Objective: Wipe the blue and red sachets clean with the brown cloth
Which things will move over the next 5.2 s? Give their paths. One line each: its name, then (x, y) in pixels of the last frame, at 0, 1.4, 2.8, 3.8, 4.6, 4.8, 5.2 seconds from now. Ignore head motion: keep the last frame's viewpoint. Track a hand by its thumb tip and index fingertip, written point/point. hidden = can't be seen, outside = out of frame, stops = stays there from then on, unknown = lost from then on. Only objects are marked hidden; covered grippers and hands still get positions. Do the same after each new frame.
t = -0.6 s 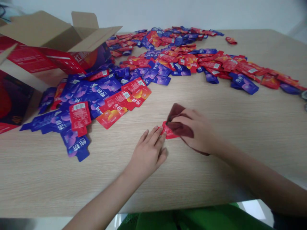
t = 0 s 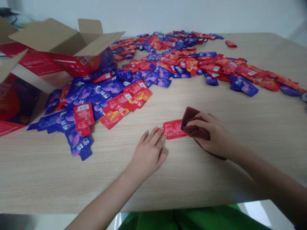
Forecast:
brown cloth: (198, 128) (211, 124) (177, 132) (207, 135) (188, 126) (160, 112) (163, 87)
red sachet: (175, 129) (179, 123) hidden (178, 131) (163, 122) (136, 108) (130, 90)
left hand: (162, 150)/(167, 136) (168, 128)/(172, 128) (170, 152)/(165, 134) (167, 147)/(166, 132) (161, 143)/(162, 128) (148, 128)/(147, 115) (139, 107)/(139, 97)
right hand: (190, 135)/(183, 129) (200, 124)/(194, 114) (178, 136)/(169, 127) (203, 137)/(194, 135) (184, 128)/(176, 123) (154, 116)/(148, 110) (156, 86)/(151, 77)

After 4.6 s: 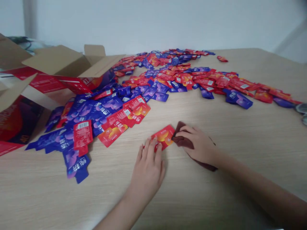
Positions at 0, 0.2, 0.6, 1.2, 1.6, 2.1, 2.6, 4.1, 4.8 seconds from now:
brown cloth: (188, 142) (159, 128) (162, 102) (202, 155) (191, 150) (220, 153) (202, 139) (182, 144) (187, 146)
red sachet: (163, 138) (135, 124) (130, 106) (141, 123) stops
blue sachet: hidden hidden (148, 91) (180, 142) (184, 159) (193, 153) (186, 149) (185, 145) (181, 155)
left hand: (161, 161)/(162, 145) (148, 144)/(147, 131) (139, 123)/(139, 112) (163, 150)/(168, 136) (176, 169)/(176, 154) unknown
right hand: (184, 145)/(175, 139) (153, 132)/(147, 125) (155, 102)/(151, 93) (202, 158)/(183, 150) (189, 153)/(179, 143) (208, 147)/(203, 139) (194, 144)/(189, 132) (182, 152)/(176, 142) (184, 151)/(178, 143)

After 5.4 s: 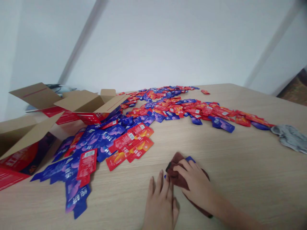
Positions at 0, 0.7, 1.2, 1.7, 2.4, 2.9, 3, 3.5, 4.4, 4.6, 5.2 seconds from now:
brown cloth: (181, 174) (165, 156) (144, 140) (182, 123) (200, 172) (182, 167) (164, 161) (192, 162) (170, 166) (191, 162) (198, 163)
blue sachet: (185, 164) (144, 165) (130, 140) (133, 142) (137, 151) stops
red sachet: hidden hidden hidden hidden (177, 173) (169, 169) (166, 176) (174, 168) (166, 179) (174, 167) (175, 167)
left hand: (174, 197)/(174, 178) (152, 178)/(152, 161) (132, 148)/(129, 138) (132, 149)/(130, 140) (180, 191)/(177, 172) (155, 191)/(163, 173) (156, 191)/(162, 175) (161, 193)/(164, 173) (163, 192)/(164, 175) stops
right hand: (184, 180)/(174, 170) (161, 161)/(158, 152) (140, 138)/(139, 130) (176, 120)/(175, 116) (190, 164)/(181, 149) (174, 164)/(168, 155) (165, 170)/(159, 160) (185, 158)/(182, 149) (170, 174)/(163, 163) (187, 163)/(181, 154) (193, 165)/(187, 159)

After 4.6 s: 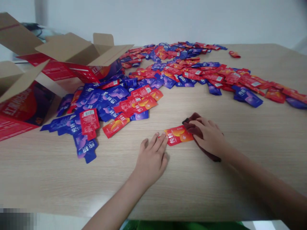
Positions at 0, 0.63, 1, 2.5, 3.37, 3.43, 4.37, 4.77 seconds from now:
brown cloth: (198, 132) (206, 134) (205, 136) (203, 127) (195, 134) (201, 132) (211, 137) (216, 139)
red sachet: (178, 135) (180, 135) (180, 134) (183, 130) (179, 129) (180, 128) (149, 100) (156, 106)
blue sachet: (248, 96) (248, 96) (248, 96) (248, 96) (248, 96) (248, 96) (210, 120) (193, 131)
left hand: (165, 154)/(169, 139) (167, 154)/(169, 139) (168, 152)/(169, 139) (173, 155)/(175, 141) (168, 153)/(173, 140) (170, 150)/(174, 139) (151, 110)/(148, 101) (180, 145)/(186, 132)
right hand: (193, 132)/(188, 124) (201, 135)/(195, 129) (198, 136)/(191, 129) (197, 126)/(193, 119) (192, 138)/(184, 131) (197, 135)/(190, 129) unknown

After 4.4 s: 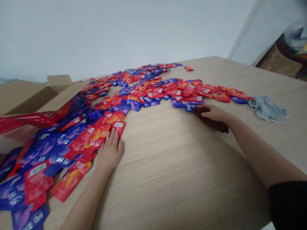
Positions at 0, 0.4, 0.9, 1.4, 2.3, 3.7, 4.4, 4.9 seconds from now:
brown cloth: (180, 156) (185, 157) (161, 160) (160, 159) (192, 149) (206, 157) (187, 146) (175, 146)
red sachet: (117, 130) (123, 137) stops
blue sachet: (177, 137) (163, 154) (170, 148) (170, 148) (168, 156) (168, 155) (166, 157) (161, 157)
left hand: (121, 141)/(117, 131) (152, 176)/(156, 158) (159, 183)/(158, 167) (160, 182)/(159, 166) (160, 182)/(159, 163) (161, 172)/(165, 161) (160, 180)/(161, 165) (157, 181)/(159, 166)

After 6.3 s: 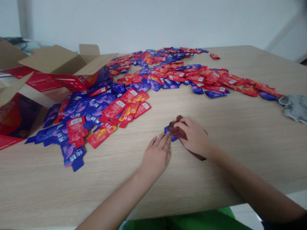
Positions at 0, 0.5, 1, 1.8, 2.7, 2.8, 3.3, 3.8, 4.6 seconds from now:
brown cloth: (182, 133) (168, 125) (209, 94) (218, 138) (192, 129) (180, 130) (166, 129) (179, 129) (184, 131)
blue sachet: (171, 133) (142, 126) (121, 103) (127, 108) stops
red sachet: hidden hidden hidden (181, 133) (177, 137) (168, 139) (166, 141) (170, 138) (173, 137)
left hand: (169, 148)/(171, 139) (161, 138)/(160, 125) (134, 115)/(137, 107) (165, 142)/(172, 133) (166, 156)/(169, 143) (166, 156)/(168, 143) (165, 156)/(167, 144) (166, 156)/(168, 144) (163, 154)/(168, 143)
right hand: (181, 134)/(175, 127) (163, 126)/(159, 120) (201, 90)/(199, 86) (217, 141)/(201, 132) (186, 131)/(184, 122) (176, 136)/(171, 127) (170, 135)/(164, 125) (176, 130)/(174, 120) (179, 133)/(177, 126)

